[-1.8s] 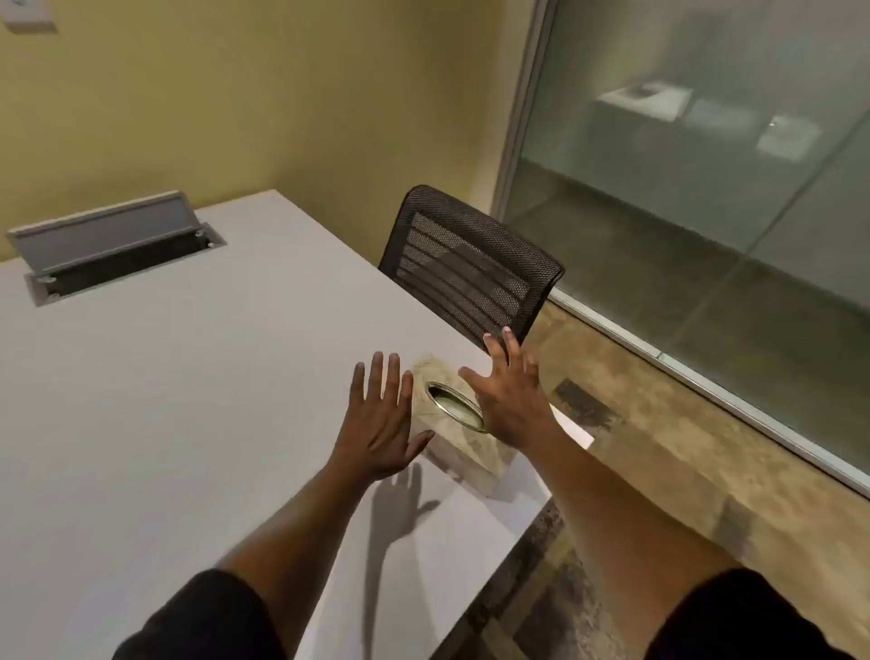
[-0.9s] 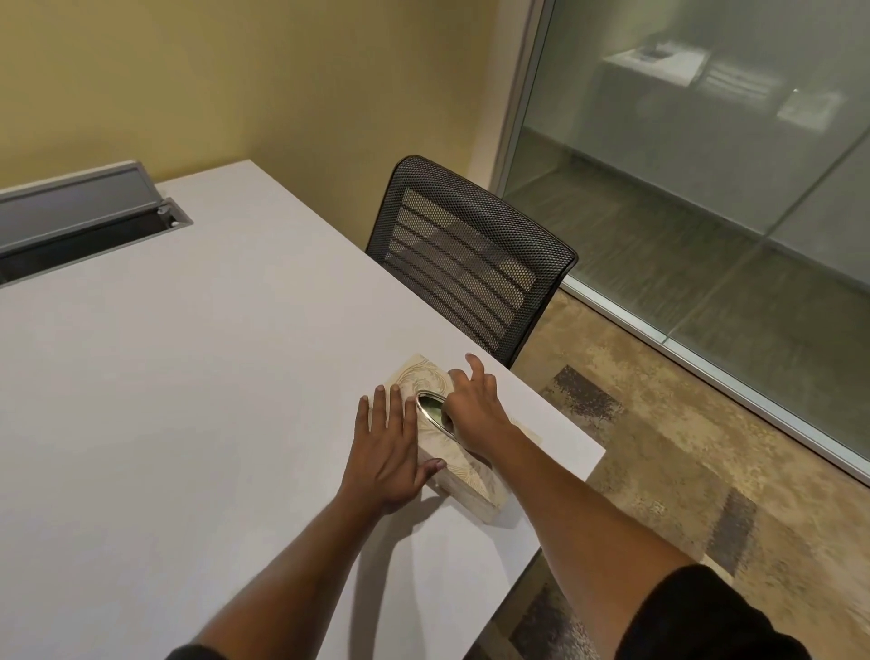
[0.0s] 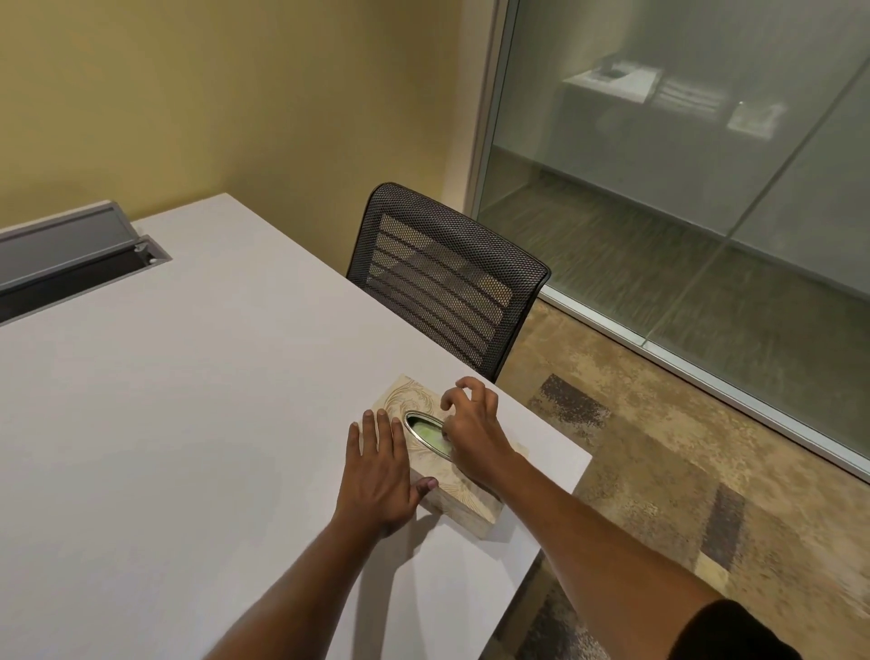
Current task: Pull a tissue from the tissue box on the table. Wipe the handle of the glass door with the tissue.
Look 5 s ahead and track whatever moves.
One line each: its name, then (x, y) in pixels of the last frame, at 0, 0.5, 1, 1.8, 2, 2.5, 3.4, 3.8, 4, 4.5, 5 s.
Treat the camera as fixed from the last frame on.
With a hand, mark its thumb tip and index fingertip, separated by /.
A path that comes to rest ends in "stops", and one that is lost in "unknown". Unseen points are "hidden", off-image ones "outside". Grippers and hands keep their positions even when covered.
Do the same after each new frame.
white paper tissue: hidden (450, 431) (475, 401) hidden hidden hidden hidden hidden hidden hidden hidden
left hand: (436, 470)/(392, 418) (434, 470)/(395, 416) (481, 435)/(442, 382) unknown
right hand: (457, 437)/(458, 444) (463, 409)/(456, 409) (509, 352)/(501, 357) unknown

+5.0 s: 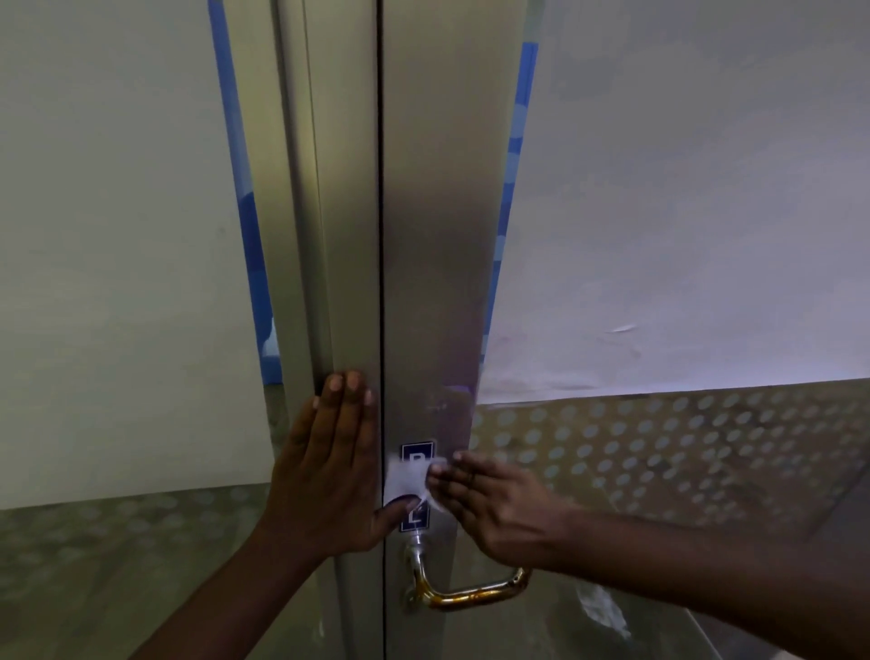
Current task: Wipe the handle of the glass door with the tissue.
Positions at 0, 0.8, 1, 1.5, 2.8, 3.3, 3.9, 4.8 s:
white paper tissue: (412, 479) (415, 503) (414, 421) (444, 532) (422, 564) (418, 610) (409, 588) (474, 598)
left hand: (417, 474)/(362, 380) (412, 462)/(362, 379) (413, 463)/(361, 380) (399, 475)/(362, 392) (400, 489)/(369, 416) (404, 479)/(370, 416) stops
right hand: (457, 501)/(436, 470) (462, 512)/(440, 491) (455, 455)/(436, 425) (481, 536)/(454, 546) (421, 615)/(431, 617) (448, 606)/(436, 584) (435, 596)/(432, 572) (484, 585)/(479, 580)

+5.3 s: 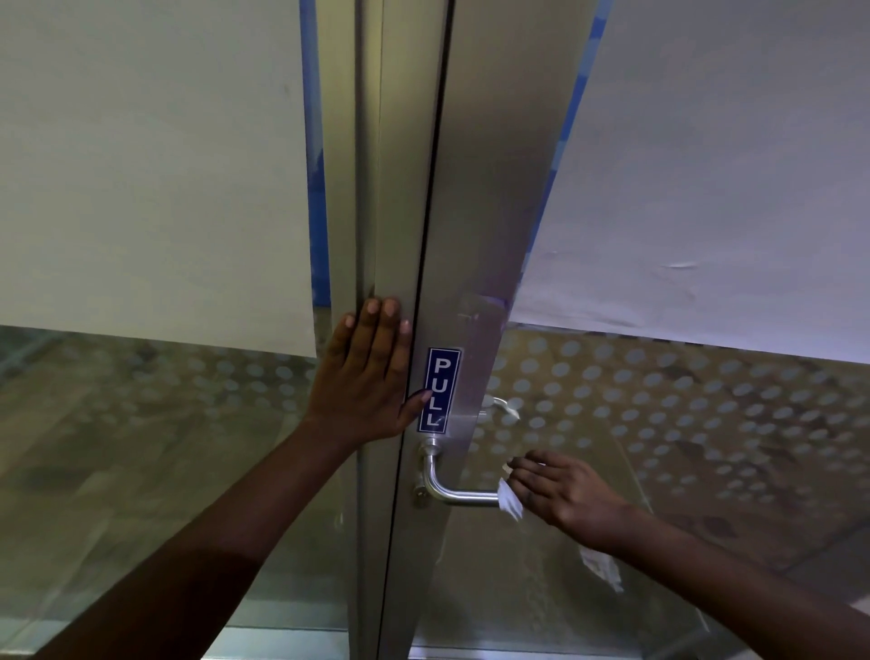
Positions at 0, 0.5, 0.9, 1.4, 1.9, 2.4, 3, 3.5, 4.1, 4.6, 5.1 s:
white paper tissue: (510, 497) (522, 495) (524, 498) (523, 490) (510, 481) (485, 479) (454, 476) (458, 479) (506, 471) (492, 515) (426, 518)
right hand: (522, 484)/(510, 475) (536, 481)/(513, 486) (538, 492)/(513, 470) (523, 465)/(519, 461) (525, 500)/(507, 478) (517, 508)/(499, 506) (420, 512)/(409, 500) (435, 516)/(429, 493) (528, 490)/(502, 475) (497, 508)/(495, 483) (435, 531)/(435, 491)

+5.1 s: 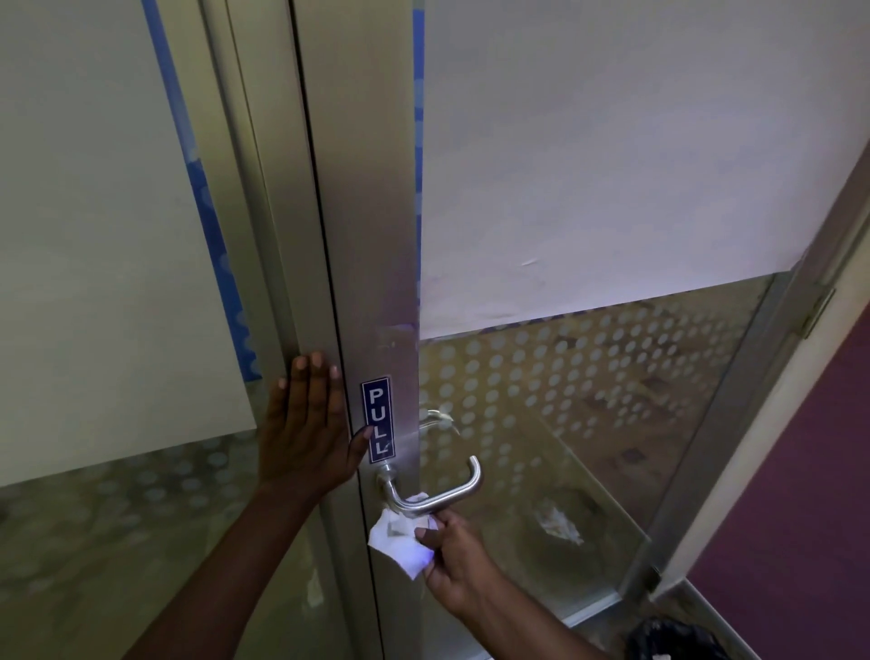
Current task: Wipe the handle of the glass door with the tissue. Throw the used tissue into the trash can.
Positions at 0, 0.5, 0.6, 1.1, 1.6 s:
white paper tissue: (402, 538) (442, 570) (466, 568) (668, 556) (816, 553)
left hand: (367, 412)/(329, 359) (422, 449)/(386, 398) (441, 455)/(412, 406) (596, 514)/(596, 459) (747, 564)/(754, 515)
right hand: (413, 546)/(403, 510) (446, 575)/(436, 554) (470, 557)/(463, 542) (690, 568)/(668, 540) (830, 584)/(825, 563)

